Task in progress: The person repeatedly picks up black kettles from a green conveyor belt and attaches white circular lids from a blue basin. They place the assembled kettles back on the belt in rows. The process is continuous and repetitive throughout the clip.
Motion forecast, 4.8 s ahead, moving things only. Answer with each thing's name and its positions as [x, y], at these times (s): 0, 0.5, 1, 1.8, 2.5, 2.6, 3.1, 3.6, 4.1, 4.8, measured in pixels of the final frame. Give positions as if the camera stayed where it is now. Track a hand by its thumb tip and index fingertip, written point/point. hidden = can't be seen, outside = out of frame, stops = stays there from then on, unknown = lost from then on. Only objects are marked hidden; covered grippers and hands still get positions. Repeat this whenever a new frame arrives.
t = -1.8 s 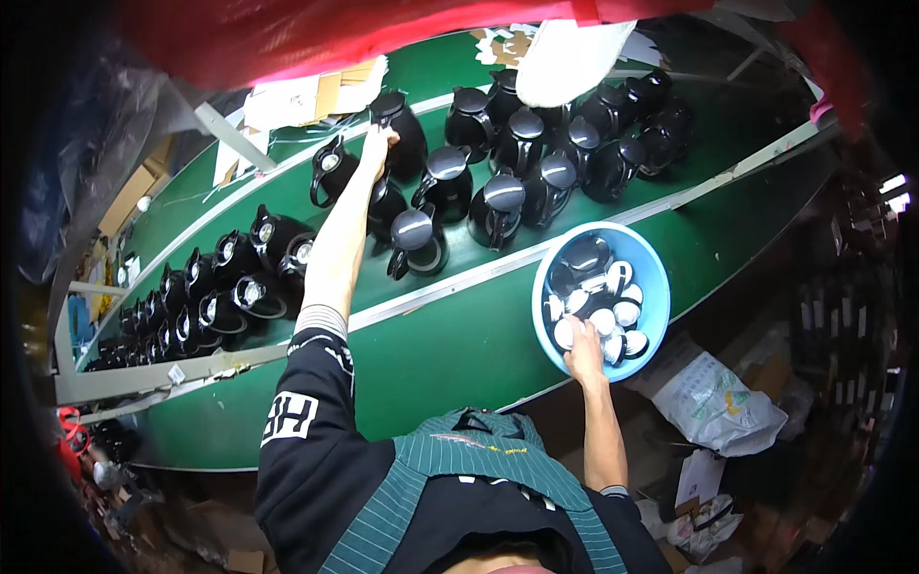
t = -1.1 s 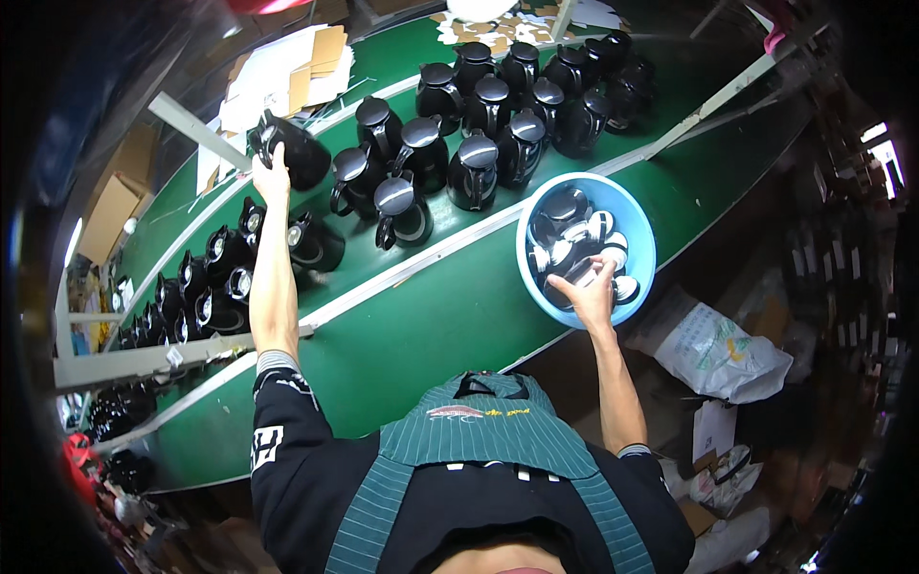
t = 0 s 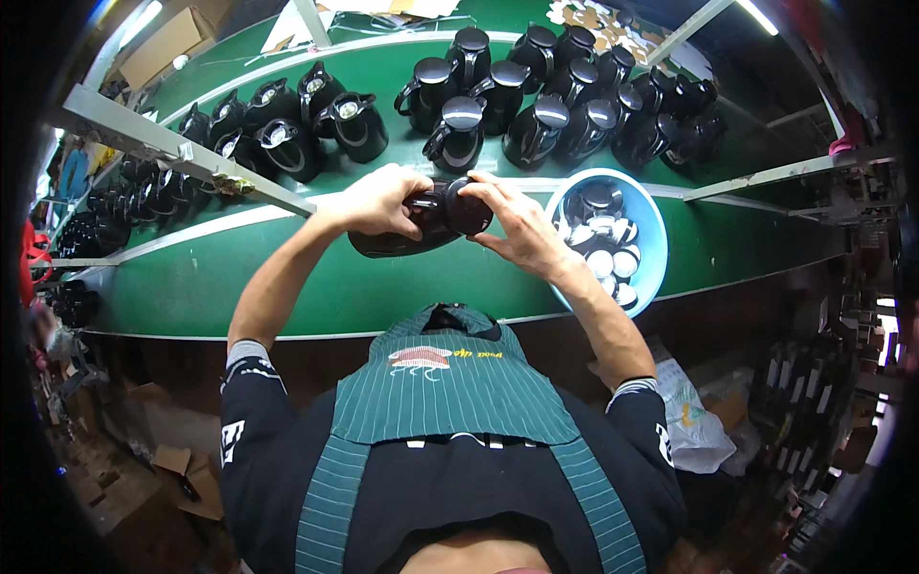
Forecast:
black kettle: [408, 220] [406, 229] [404, 190] [378, 50] [401, 68] stops
black kettle: [356, 126] [356, 126] [356, 126] [356, 126] [365, 119] [356, 125] [371, 147] [370, 191] [370, 177] [367, 140]
black and white kettle lid: [468, 207] [466, 223] [472, 209] [408, 54] [398, 43] stops
black and white kettle lid: hidden hidden hidden hidden [568, 261] [567, 261] [498, 197] [424, 204] [424, 193] [370, 120]
left hand: [412, 233]/[421, 207] [418, 243]/[428, 216] [422, 224]/[433, 209] [390, 88]/[384, 78] [363, 113]/[335, 88] [359, 143]/[319, 120] [386, 158]/[366, 145] [398, 225]/[395, 204] [401, 217]/[398, 204] [383, 151]/[369, 146]
right hand: [476, 239]/[464, 185] [482, 247]/[462, 218] [463, 250]/[470, 193] [534, 230]/[551, 218] [553, 273]/[579, 264] [555, 270]/[582, 259] [483, 213]/[510, 183] [434, 229]/[427, 181] [425, 220]/[435, 167] [529, 258]/[562, 242]

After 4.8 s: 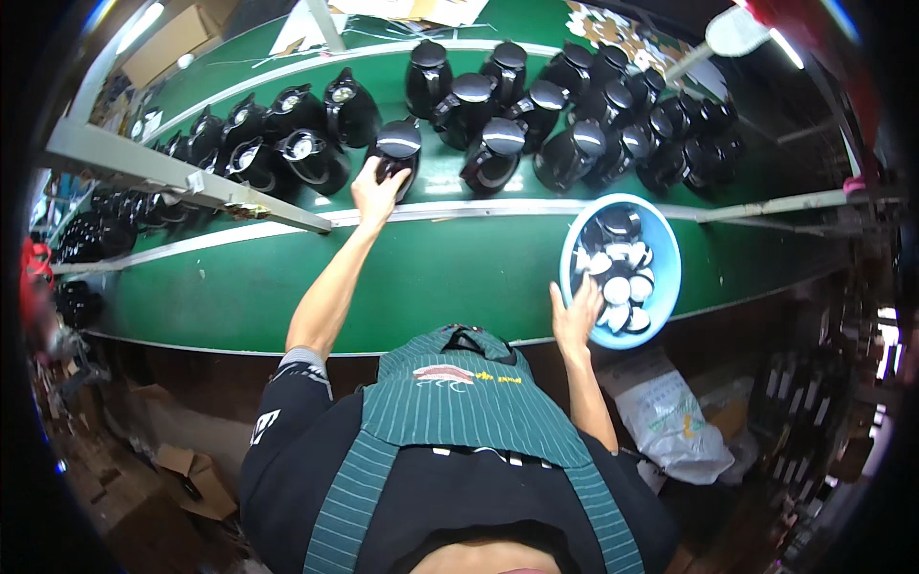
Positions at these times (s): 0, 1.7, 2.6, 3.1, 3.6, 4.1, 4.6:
black kettle: [393, 159] [427, 142] stops
black kettle: [314, 161] [199, 209] [275, 282] [293, 277] [291, 301] [294, 304] [301, 262]
black and white kettle lid: [398, 139] [421, 122] stops
black and white kettle lid: hidden [425, 257] [300, 304] [330, 306] [307, 322] [304, 311] [333, 290]
blue plastic basin: [619, 271] [483, 284] [469, 283] stops
left hand: [409, 169]/[394, 163] [214, 226]/[204, 224] [314, 309]/[309, 292] [323, 302]/[323, 290] [324, 318]/[334, 296] [335, 312]/[340, 287] [349, 290]/[351, 280]
right hand: [554, 286]/[586, 271] [428, 278]/[431, 240] [346, 321]/[333, 270] [379, 271]/[370, 316] [366, 336]/[347, 292] [379, 319]/[349, 285] [370, 285]/[402, 261]

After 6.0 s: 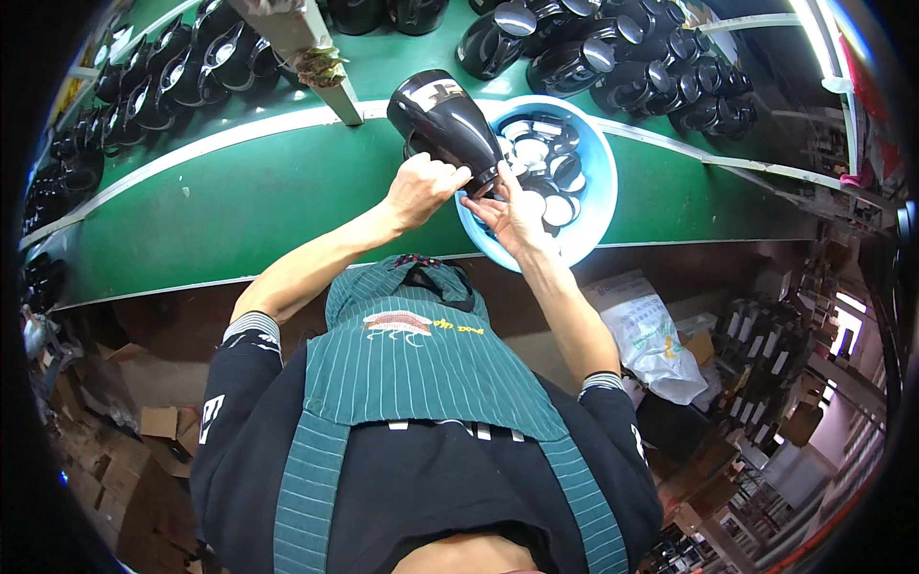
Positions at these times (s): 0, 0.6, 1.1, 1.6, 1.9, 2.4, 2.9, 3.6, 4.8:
black kettle: [445, 129] [375, 28] stops
black kettle: [415, 13] [415, 13] outside [450, 63] [448, 85] [471, 104] [463, 108] [471, 96] outside
black and white kettle lid: [485, 182] [375, 14] [376, 4] stops
black and white kettle lid: hidden hidden [491, 147] [518, 99] [507, 114] [533, 148] [521, 160] [505, 159] outside
left hand: [453, 182]/[456, 179] [392, 51]/[369, 60] [437, 20]/[401, 6] [460, 109]/[444, 106] [452, 150]/[444, 144] [470, 165]/[469, 158] [463, 167]/[466, 156] [460, 157]/[459, 157] outside
right hand: [503, 163]/[478, 178] [491, 202]/[513, 160] [476, 168]/[490, 146] [521, 94]/[525, 86] [503, 123]/[534, 99] [514, 172]/[546, 130] [526, 150]/[517, 176] [530, 149]/[500, 156] [539, 136]/[557, 146]

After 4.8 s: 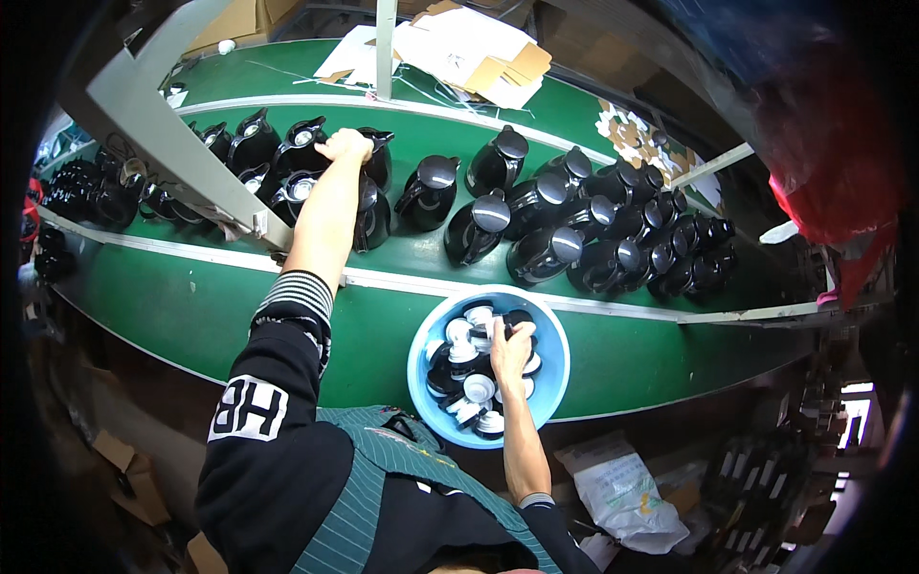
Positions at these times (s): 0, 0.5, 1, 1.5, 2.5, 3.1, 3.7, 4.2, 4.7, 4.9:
black kettle: [366, 158] [446, 120] [430, 225] [447, 220] [398, 96] [396, 149] stops
black kettle: [297, 198] [297, 198] [297, 198] [297, 198] [297, 198] [297, 198] [325, 204] [251, 256] [200, 301] [199, 308]
black and white kettle lid: [505, 329] [503, 312] [478, 288] [492, 284] [410, 79] [394, 126] stops
black and white kettle lid: hidden hidden hidden hidden hidden hidden [506, 331] [425, 334] [253, 317] [251, 330]
left hand: [356, 146]/[343, 142] [433, 116]/[430, 106] [437, 279]/[448, 266] [448, 279]/[453, 277] [424, 109]/[405, 111] [435, 194]/[432, 174] [319, 220]/[305, 196] [265, 282]/[255, 275] [226, 337]/[217, 327] [220, 342]/[213, 331]
right hand: [498, 318]/[515, 327] [532, 309]/[496, 305] [465, 305]/[513, 259] [499, 295]/[471, 325] [485, 335]/[516, 320] [457, 324]/[484, 305] [493, 334]/[513, 323] [397, 334]/[419, 344] [236, 344]/[248, 301] [251, 355]/[230, 312]

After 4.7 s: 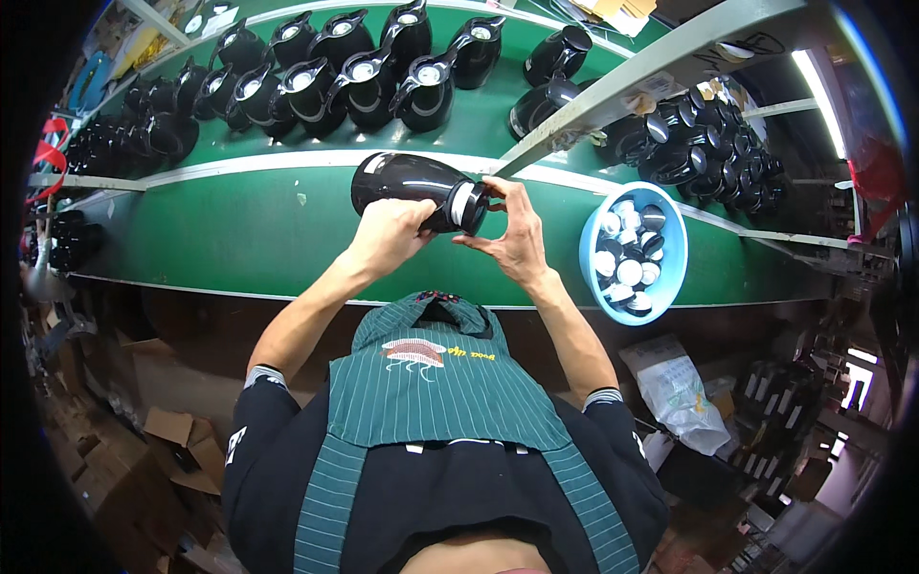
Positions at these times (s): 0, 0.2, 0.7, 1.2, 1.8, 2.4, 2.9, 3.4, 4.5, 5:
black kettle: [412, 191] [404, 199] [398, 216] [379, 278] [433, 199] [437, 197] [489, 115] [497, 99] stops
black kettle: [475, 52] [475, 52] [475, 52] [475, 52] [475, 52] [475, 52] [475, 52] [487, 49] [350, 172] [335, 178]
black and white kettle lid: [470, 207] [460, 223] [459, 237] [433, 283] [478, 252] [476, 232] [494, 99] [511, 78] stops
black and white kettle lid: hidden hidden hidden hidden hidden hidden hidden [537, 252] [390, 181] [387, 217]
blue plastic basin: [633, 254] [633, 254] [633, 254] [633, 254] [633, 254] [633, 254] [633, 256] [583, 254] [549, 244] [549, 244]
left hand: [430, 234]/[420, 223] [419, 241]/[410, 228] [415, 248]/[414, 237] [398, 278]/[407, 259] [440, 264]/[441, 260] [439, 242]/[438, 240] [490, 133]/[477, 129] [478, 64]/[459, 51] [355, 213]/[350, 194] [348, 231]/[345, 217]
right hand: [458, 238]/[487, 185] [469, 249]/[466, 198] [442, 256]/[469, 220] [464, 287]/[434, 279] [503, 225]/[464, 259] [475, 221]/[477, 235] [575, 266]/[603, 265] [509, 262]/[524, 253] [382, 183]/[406, 162] [372, 222]/[404, 192]

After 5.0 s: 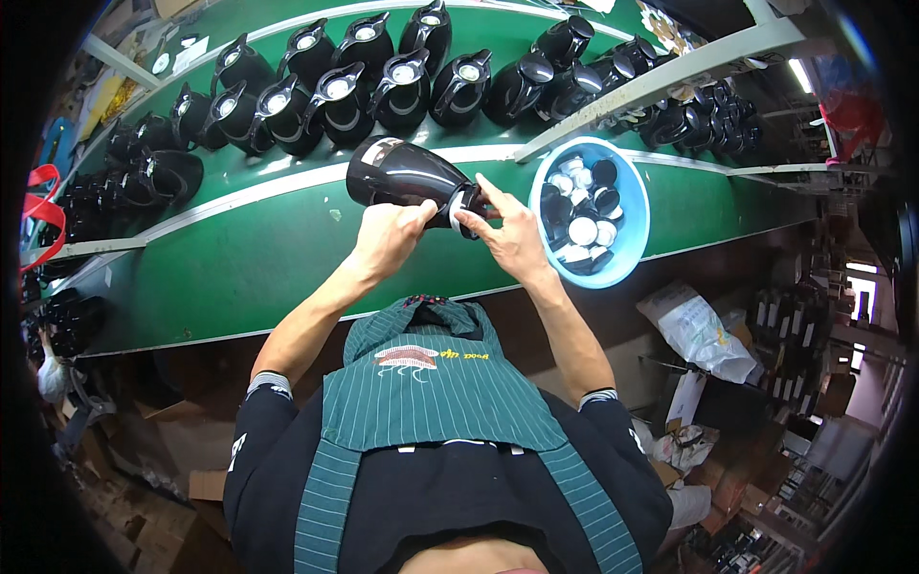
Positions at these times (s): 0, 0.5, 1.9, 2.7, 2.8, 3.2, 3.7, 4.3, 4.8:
black kettle: [408, 179] [414, 211] outside [506, 42] stops
black kettle: [461, 89] [461, 89] [461, 89] [472, 84] [463, 84] [473, 130] [417, 169] [439, 143] [456, 142]
black and white kettle lid: [468, 210] [472, 219] outside [521, 13] [522, 14] [522, 14] [522, 14] [522, 14] hidden
black and white kettle lid: hidden hidden hidden [543, 195] [541, 192] [531, 153] [465, 185] [479, 200] [477, 148]
left hand: [423, 231]/[421, 216] [430, 236]/[436, 220] [491, 29]/[479, 22] [471, 90]/[447, 62] [453, 103]/[424, 76] [477, 160]/[459, 149] [423, 205]/[423, 186] [440, 205]/[440, 203] [463, 177]/[451, 173]
right hand: [461, 216]/[479, 184] [477, 249]/[469, 205] [567, 214]/[557, 211] [533, 204]/[548, 187] [529, 203]/[548, 180] [518, 178]/[553, 142] [478, 205]/[462, 169] [507, 179]/[472, 206] [534, 201]/[499, 208]

